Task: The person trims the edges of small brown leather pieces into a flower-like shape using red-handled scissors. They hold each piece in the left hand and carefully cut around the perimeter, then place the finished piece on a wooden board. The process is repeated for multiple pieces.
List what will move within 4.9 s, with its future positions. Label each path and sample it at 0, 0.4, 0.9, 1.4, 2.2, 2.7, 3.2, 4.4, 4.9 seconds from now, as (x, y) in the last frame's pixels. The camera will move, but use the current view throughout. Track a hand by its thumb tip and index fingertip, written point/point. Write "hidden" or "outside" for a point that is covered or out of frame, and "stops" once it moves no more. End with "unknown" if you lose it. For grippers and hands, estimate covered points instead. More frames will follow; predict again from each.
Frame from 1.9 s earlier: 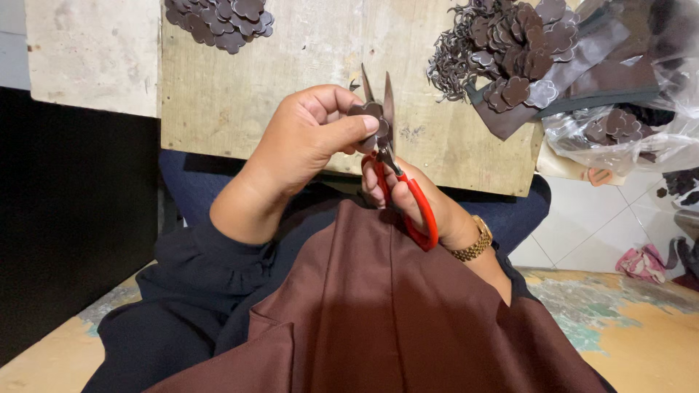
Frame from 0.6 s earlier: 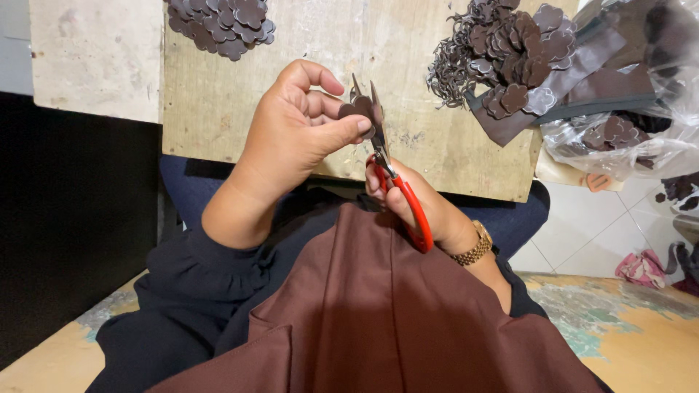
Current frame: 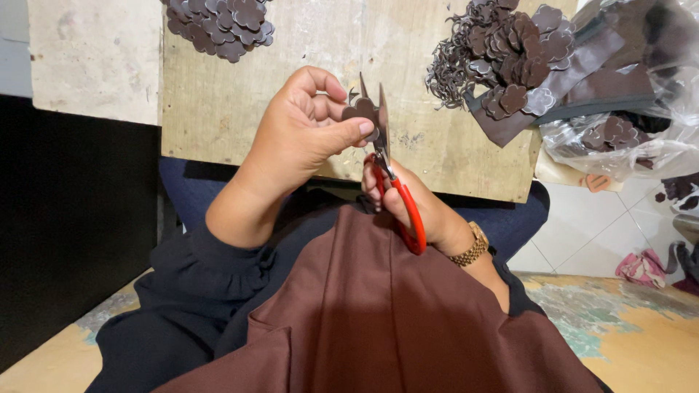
red-handled scissors: (386, 164) (390, 164) (395, 164) (395, 166) (394, 157) (400, 149) (386, 163) (384, 158) (389, 153)
brown leather flower piece: (363, 119) (372, 129) (376, 129) (376, 128) (378, 122) (370, 121) (361, 126) (360, 125) (354, 99)
left hand: (363, 124)/(344, 95) (373, 128)/(366, 124) (373, 125)/(371, 126) (370, 126)/(368, 129) (377, 120)/(372, 122) (366, 110)/(368, 108) (362, 116)/(361, 119) (363, 111)/(362, 118) (365, 103)/(365, 77)
right hand: (389, 194)/(362, 183) (400, 193)/(358, 159) (402, 188)/(363, 180) (408, 197)/(359, 172) (396, 173)/(377, 180) (403, 167)/(383, 174) (389, 182)/(366, 183) (390, 175)/(375, 190) (372, 180)/(370, 173)

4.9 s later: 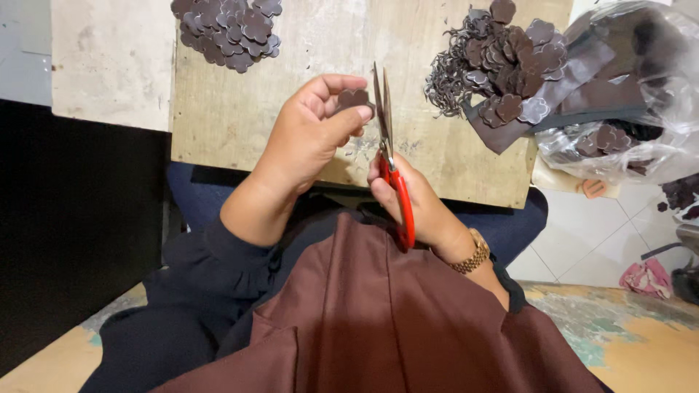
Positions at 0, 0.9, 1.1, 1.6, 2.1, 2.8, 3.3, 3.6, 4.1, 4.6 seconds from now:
red-handled scissors: (388, 157) (401, 164) (402, 163) (401, 161) (399, 163) (397, 165) (396, 171) stops
brown leather flower piece: (355, 106) (372, 108) (372, 109) (375, 110) (371, 108) (373, 112) (369, 117) (367, 116) (369, 116) (372, 120)
left hand: (365, 109)/(365, 86) (383, 115)/(373, 83) (384, 117)/(372, 80) (386, 118)/(372, 84) (377, 124)/(365, 89) (379, 123)/(379, 128) (377, 130)/(377, 132) (376, 127)/(375, 134) (378, 126)/(378, 131) (376, 129)/(381, 132)
right hand: (371, 182)/(370, 176) (406, 191)/(379, 163) (406, 188)/(379, 177) (405, 178)/(388, 191) (402, 183)/(388, 192) (405, 189)/(382, 188) (411, 201)/(379, 195) (407, 190)/(381, 192) (407, 188)/(387, 196) (407, 194)/(382, 195)

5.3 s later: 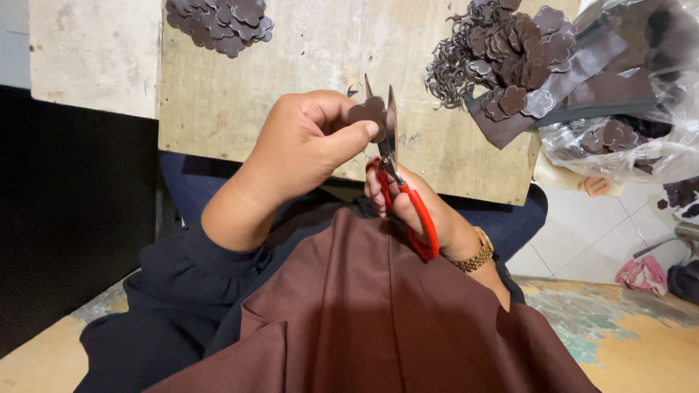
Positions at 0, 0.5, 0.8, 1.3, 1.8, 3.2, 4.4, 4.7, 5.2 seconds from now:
brown leather flower piece: (368, 118) (366, 115) (374, 124) (374, 127) (375, 125) (379, 134) (374, 122) (370, 124) (368, 123)
left hand: (370, 127)/(368, 134) (366, 116)/(359, 106) (371, 127)/(364, 117) (375, 132)/(366, 120) (376, 127)/(364, 120) (379, 133)/(378, 129) (374, 117)/(376, 120) stops
right hand: (401, 200)/(367, 185) (400, 194)/(375, 195) (403, 199)/(368, 191) (410, 201)/(361, 185) (410, 210)/(361, 180) (411, 203)/(361, 172) (403, 181)/(376, 185) (401, 189)/(370, 187) (395, 178)/(377, 190)

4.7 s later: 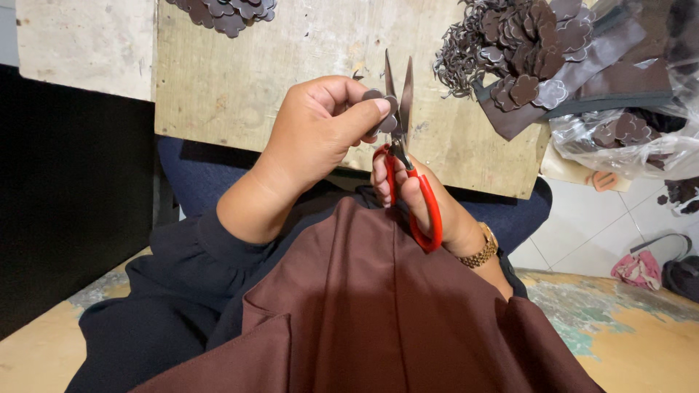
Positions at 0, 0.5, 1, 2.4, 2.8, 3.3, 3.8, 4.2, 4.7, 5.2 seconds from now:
red-handled scissors: (401, 153) (399, 152) (447, 127) (553, 140) (565, 140) (571, 138) (568, 139) (557, 137) (550, 134) (545, 141)
brown leather flower piece: (380, 111) (378, 110) (359, 98) hidden hidden hidden hidden hidden hidden hidden
brown leather flower piece: hidden hidden hidden hidden hidden hidden (501, 28) (444, 36) (392, 50) (394, 50)
left hand: (381, 103)/(381, 111) (381, 103)/(381, 109) (360, 98)/(365, 83) (457, 124)/(447, 38) (527, 93)/(522, 4) (531, 32)/outside (525, 23)/(525, 7) (453, 7)/(464, 13) (374, 80)/(379, 51) (396, 56)/(388, 34)
right hand: (411, 181)/(377, 178) (405, 169)/(384, 181) (427, 139)/(419, 153) (534, 119)/(516, 130) (545, 116)/(528, 129) (545, 114)/(536, 123) (541, 116)/(531, 127) (531, 116)/(523, 126) (529, 113)/(514, 128) (517, 116)/(510, 130)

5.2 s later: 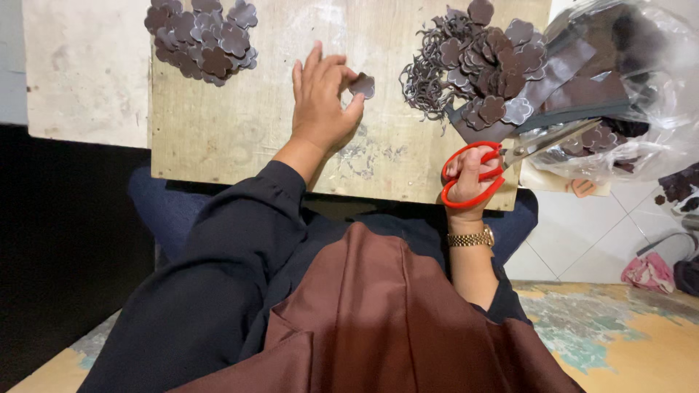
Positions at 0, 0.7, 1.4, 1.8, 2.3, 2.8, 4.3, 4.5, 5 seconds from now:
red-handled scissors: (507, 156) (504, 157) (496, 157) (495, 158) (448, 158) (393, 181) (385, 190) (387, 189) (383, 195)
brown leather flower piece: (362, 86) (365, 92) (337, 150) (351, 137) (350, 117) (355, 120) (362, 136) stops
left hand: (364, 91)/(355, 73) (348, 111)/(337, 68) (345, 115)/(377, 131) (344, 108)/(383, 97) (349, 120)/(359, 103) (349, 133)/(347, 123) (364, 141)/(353, 138) (364, 141)/(353, 138) (360, 146)/(351, 134)
right hand: (478, 135)/(475, 149) (473, 136)/(469, 149) (469, 138)/(467, 148) (469, 137)/(465, 152) (412, 164)/(423, 169) (399, 237)/(362, 197) (398, 219)/(377, 218) (399, 221)/(379, 221) (393, 228)/(368, 216)

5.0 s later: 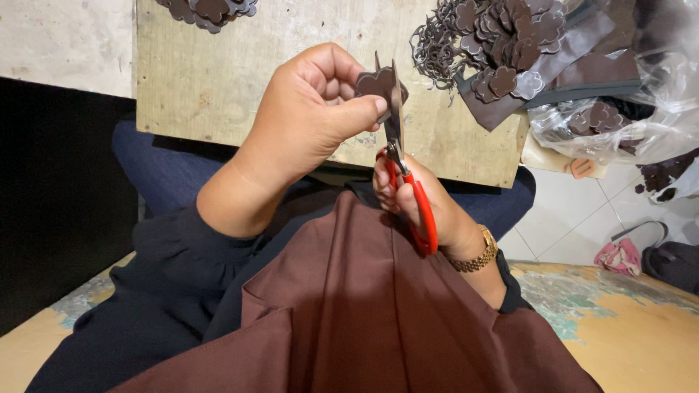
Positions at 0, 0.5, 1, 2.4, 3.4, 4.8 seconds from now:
red-handled scissors: (398, 158) (397, 155) (401, 154) (405, 155) (412, 145) (399, 150)
brown leather flower piece: (381, 93) (382, 98) (384, 108) (393, 113) (403, 105) (377, 99)
left hand: (379, 102)/(369, 88) (379, 105)/(367, 87) (387, 115)/(379, 108) (386, 106)/(387, 102) (396, 101)/(391, 103) (373, 88)/(368, 94)
right hand: (408, 192)/(377, 181) (408, 189)/(381, 188) (422, 201)/(369, 153) (427, 200)/(373, 176) (418, 165)/(390, 172) (399, 180)/(386, 183)

